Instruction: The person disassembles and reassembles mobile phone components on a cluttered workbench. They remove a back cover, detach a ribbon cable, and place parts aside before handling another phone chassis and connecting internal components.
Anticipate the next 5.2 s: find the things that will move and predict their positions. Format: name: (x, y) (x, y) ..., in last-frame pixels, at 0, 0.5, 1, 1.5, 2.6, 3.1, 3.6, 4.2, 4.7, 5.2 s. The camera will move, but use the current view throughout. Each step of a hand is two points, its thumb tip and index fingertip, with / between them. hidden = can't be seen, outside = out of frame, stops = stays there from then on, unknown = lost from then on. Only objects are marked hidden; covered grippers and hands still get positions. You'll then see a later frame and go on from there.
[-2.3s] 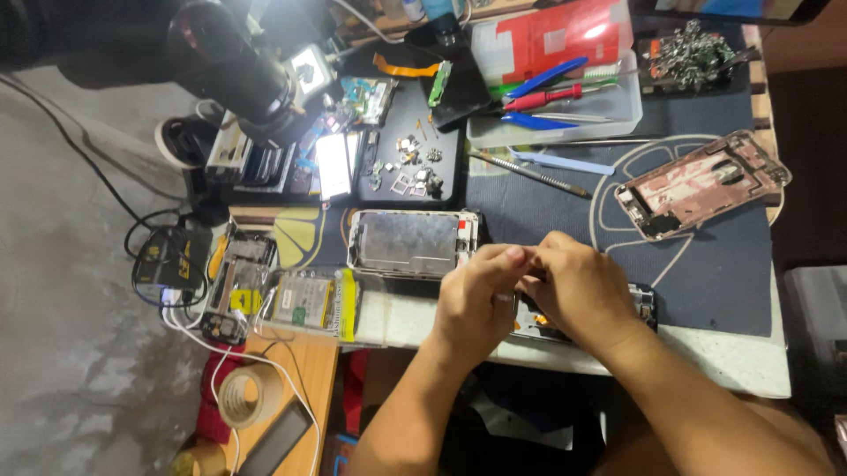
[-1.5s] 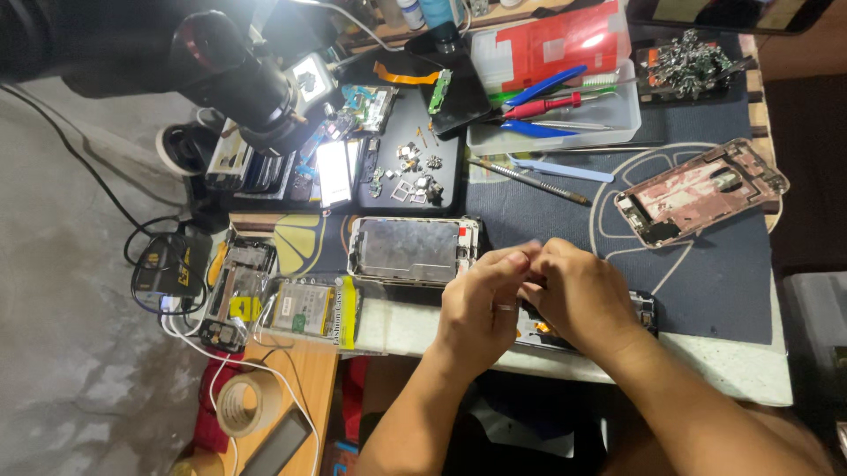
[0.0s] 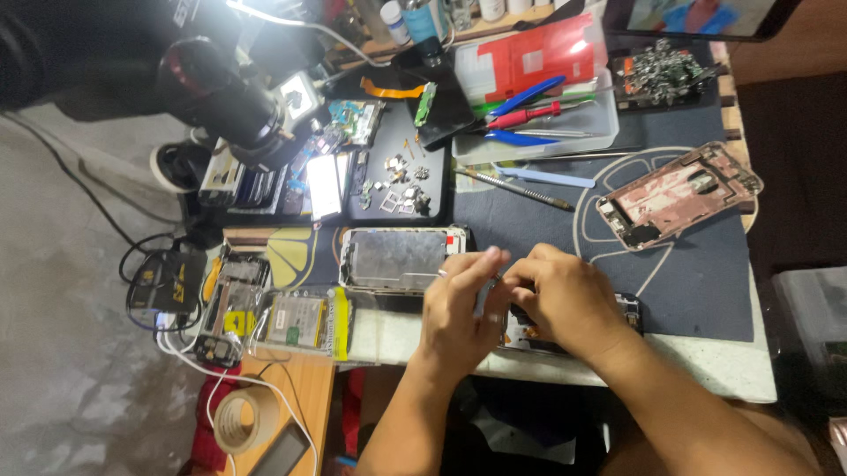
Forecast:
small precision screwdriver: (495, 279) (489, 280) (489, 281) (486, 279) (450, 270) (451, 268) (461, 276) (480, 280) stops
left hand: (505, 280)/(494, 251) (503, 283)/(486, 253) (500, 285)/(484, 254) (502, 278)/(479, 252) (469, 276)/(419, 248) (467, 278)/(421, 245) (463, 278)/(436, 252) (479, 285)/(467, 260) (482, 278)/(483, 240) (485, 284)/(482, 256)

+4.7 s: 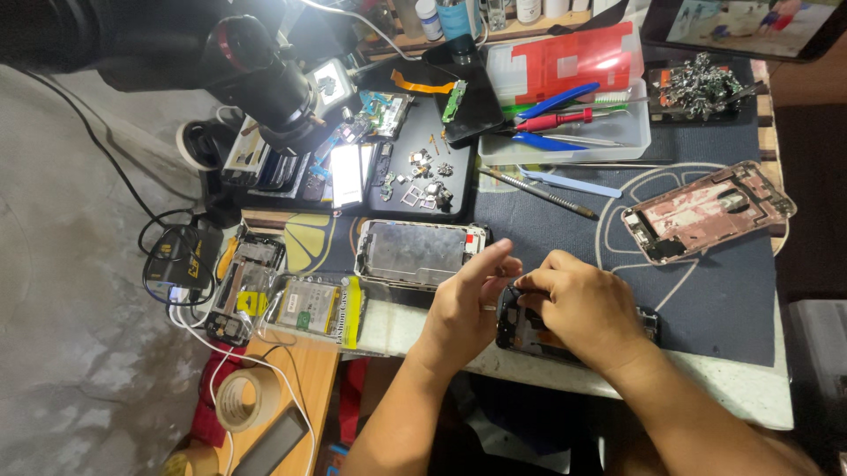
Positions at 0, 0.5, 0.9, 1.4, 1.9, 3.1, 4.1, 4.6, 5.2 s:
small precision screwdriver: (503, 274) (505, 275) (506, 276) (508, 277) (507, 265) hidden (499, 275) (471, 270) (472, 273)
left hand: (500, 278)/(506, 239) (504, 283)/(507, 254) (505, 284)/(510, 254) (504, 277)/(510, 242) (515, 280)/(521, 252) (508, 281)/(509, 247) (506, 282)/(497, 251) (483, 273)/(441, 241) (495, 272)/(440, 243)

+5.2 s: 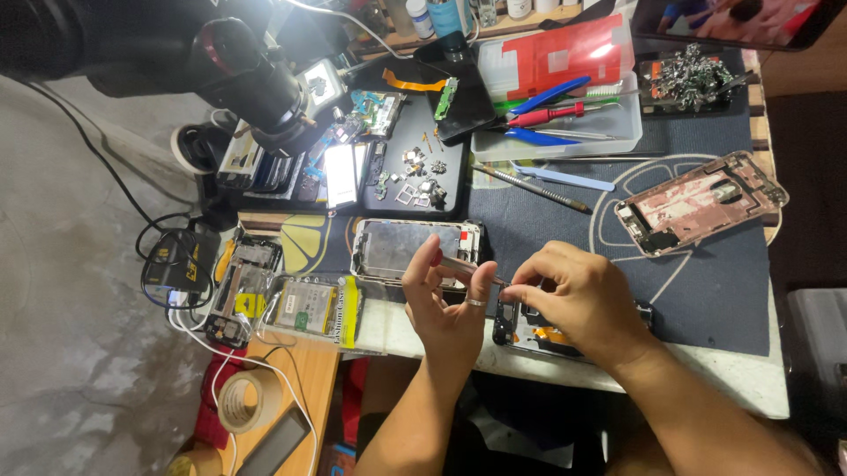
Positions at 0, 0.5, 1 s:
small precision screwdriver: (468, 268) (469, 288) (474, 292)
left hand: (491, 267)/(435, 240) (479, 286)/(446, 260) (487, 294)/(463, 272)
right hand: (508, 295)/(521, 283) (527, 297)/(522, 281) (528, 289)/(520, 283)

